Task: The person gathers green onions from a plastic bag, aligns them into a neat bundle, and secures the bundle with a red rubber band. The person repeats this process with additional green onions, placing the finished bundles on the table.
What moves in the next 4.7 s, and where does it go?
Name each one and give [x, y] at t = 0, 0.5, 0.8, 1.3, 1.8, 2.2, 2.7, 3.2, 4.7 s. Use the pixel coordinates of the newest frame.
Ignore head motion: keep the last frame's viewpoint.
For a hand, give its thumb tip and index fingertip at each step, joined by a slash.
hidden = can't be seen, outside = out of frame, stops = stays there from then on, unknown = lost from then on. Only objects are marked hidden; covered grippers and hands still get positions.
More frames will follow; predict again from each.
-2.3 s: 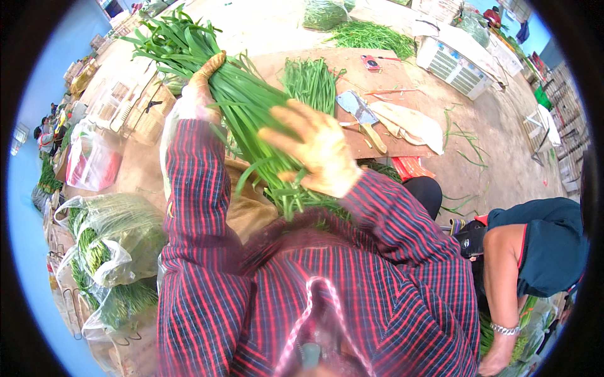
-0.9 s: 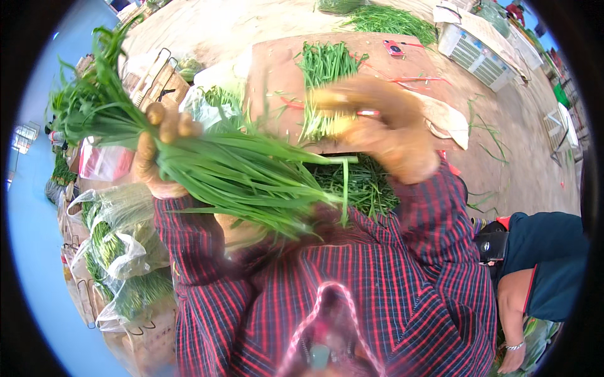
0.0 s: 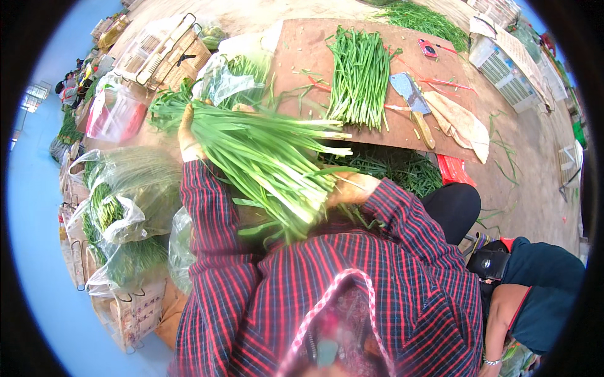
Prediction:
bunch of green onions: [253, 151] [251, 157] [251, 149] [255, 144] [256, 135] [260, 133] [255, 137] [257, 129] [255, 136]
left hand: [187, 109]/[197, 103] [187, 117]/[202, 112] [193, 111]/[209, 108] [199, 109]/[207, 108] [196, 116]/[202, 112] [196, 115]/[204, 110] [196, 114]/[206, 108] [203, 110]/[208, 106] [192, 121]/[202, 114]
right hand: [318, 201]/[299, 176] [369, 217]/[357, 211] [363, 152]/[355, 136] [337, 165]/[332, 165] [305, 182]/[318, 160] [380, 162]/[376, 151] [307, 161]/[299, 155] [305, 170]/[292, 155] [321, 196]/[313, 168]

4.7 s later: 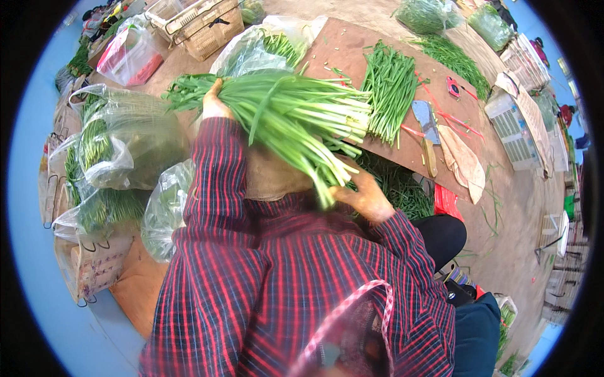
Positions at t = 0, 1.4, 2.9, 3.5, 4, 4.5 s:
right hand: [330, 189]/[327, 161] [360, 184]/[359, 166] [404, 170]/[388, 172] [362, 195]/[349, 199] [343, 180]/[339, 158] [326, 159]/[330, 151]

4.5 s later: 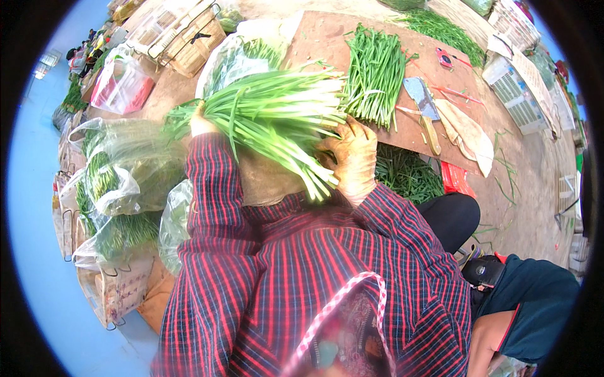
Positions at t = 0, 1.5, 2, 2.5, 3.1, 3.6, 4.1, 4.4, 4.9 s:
bunch of green onions: [262, 115] [258, 114] [258, 127] [259, 136] [258, 136] [257, 136] [258, 130] stops
left hand: [201, 101]/[212, 94] [201, 102]/[214, 96] [199, 103]/[209, 99] [195, 107]/[205, 100] [194, 103]/[202, 96] [192, 104]/[198, 97] [195, 98]/[202, 95] [199, 96]/[205, 94] [202, 96]/[210, 94]
right hand: [318, 155]/[320, 146] [294, 159]/[283, 138] [381, 184]/[377, 173] [299, 156]/[300, 132] [314, 165]/[316, 147] [332, 170]/[333, 161] [340, 163]/[329, 137] [335, 159]/[332, 151] [338, 172]/[320, 160]

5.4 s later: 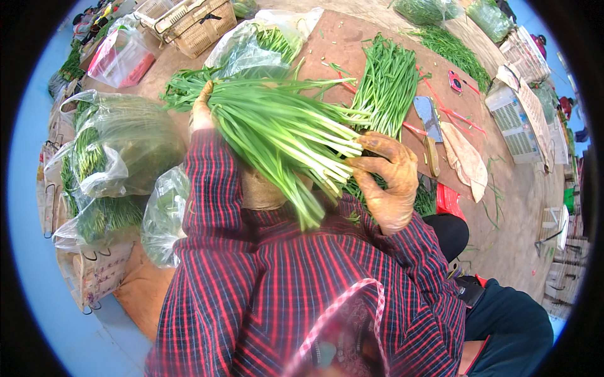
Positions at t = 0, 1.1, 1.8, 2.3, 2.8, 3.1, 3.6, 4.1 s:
bunch of green onions: [266, 127] [266, 128] [267, 125] [257, 135] [251, 136] [249, 138] [247, 142] [245, 145]
left hand: [208, 83]/[218, 83] [209, 80]/[219, 80] [209, 82]/[219, 83] [197, 87]/[206, 83] [194, 94]/[203, 86] [191, 95]/[201, 89] [190, 96]/[199, 89] [187, 97]/[197, 92]
right hand: [357, 173]/[356, 165] [393, 183]/[395, 160] [368, 171]/[371, 163] [341, 157]/[339, 133] [390, 149]/[378, 152] [340, 142]/[333, 133] [370, 138]/[376, 139] [356, 168]/[362, 165]

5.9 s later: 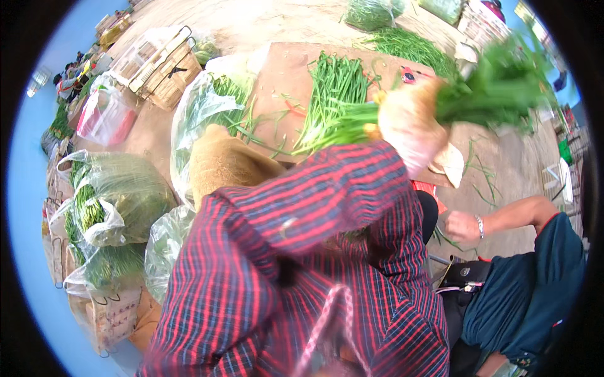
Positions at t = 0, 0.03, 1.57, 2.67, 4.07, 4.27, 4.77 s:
bunch of green onions: [425, 108] [435, 115] [410, 156] [416, 161] [423, 164] stops
left hand: [443, 116]/[444, 88] [451, 125]/[451, 97] [277, 190]/[280, 185] [303, 133]/[304, 124] [371, 211]/[377, 190] [366, 215]/[379, 195] [306, 193]/[313, 170]
right hand: [380, 118]/[391, 85] [396, 122]/[399, 88] [452, 146]/[440, 128] [454, 153]/[444, 135] [460, 158]/[452, 142] stops

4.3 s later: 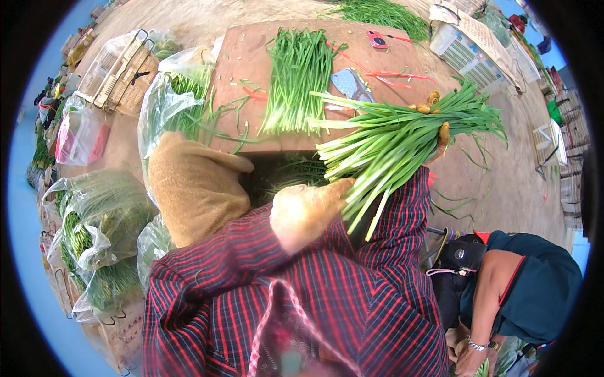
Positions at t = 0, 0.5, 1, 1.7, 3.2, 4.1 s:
bunch of green onions: [403, 137] [402, 137] [391, 117] [412, 36] [420, 19] [331, 59]
left hand: [337, 205]/[349, 180] [269, 187]/[274, 161] [345, 193]/[367, 167] [381, 106]/[375, 67] [412, 57]/[410, 40] [339, 43]/[322, 36]
right hand: [445, 129]/[435, 112] [446, 129]/[435, 111] [394, 147]/[366, 97] [394, 71]/[394, 46] [412, 30]/[421, 24] [342, 19]/[347, 24]

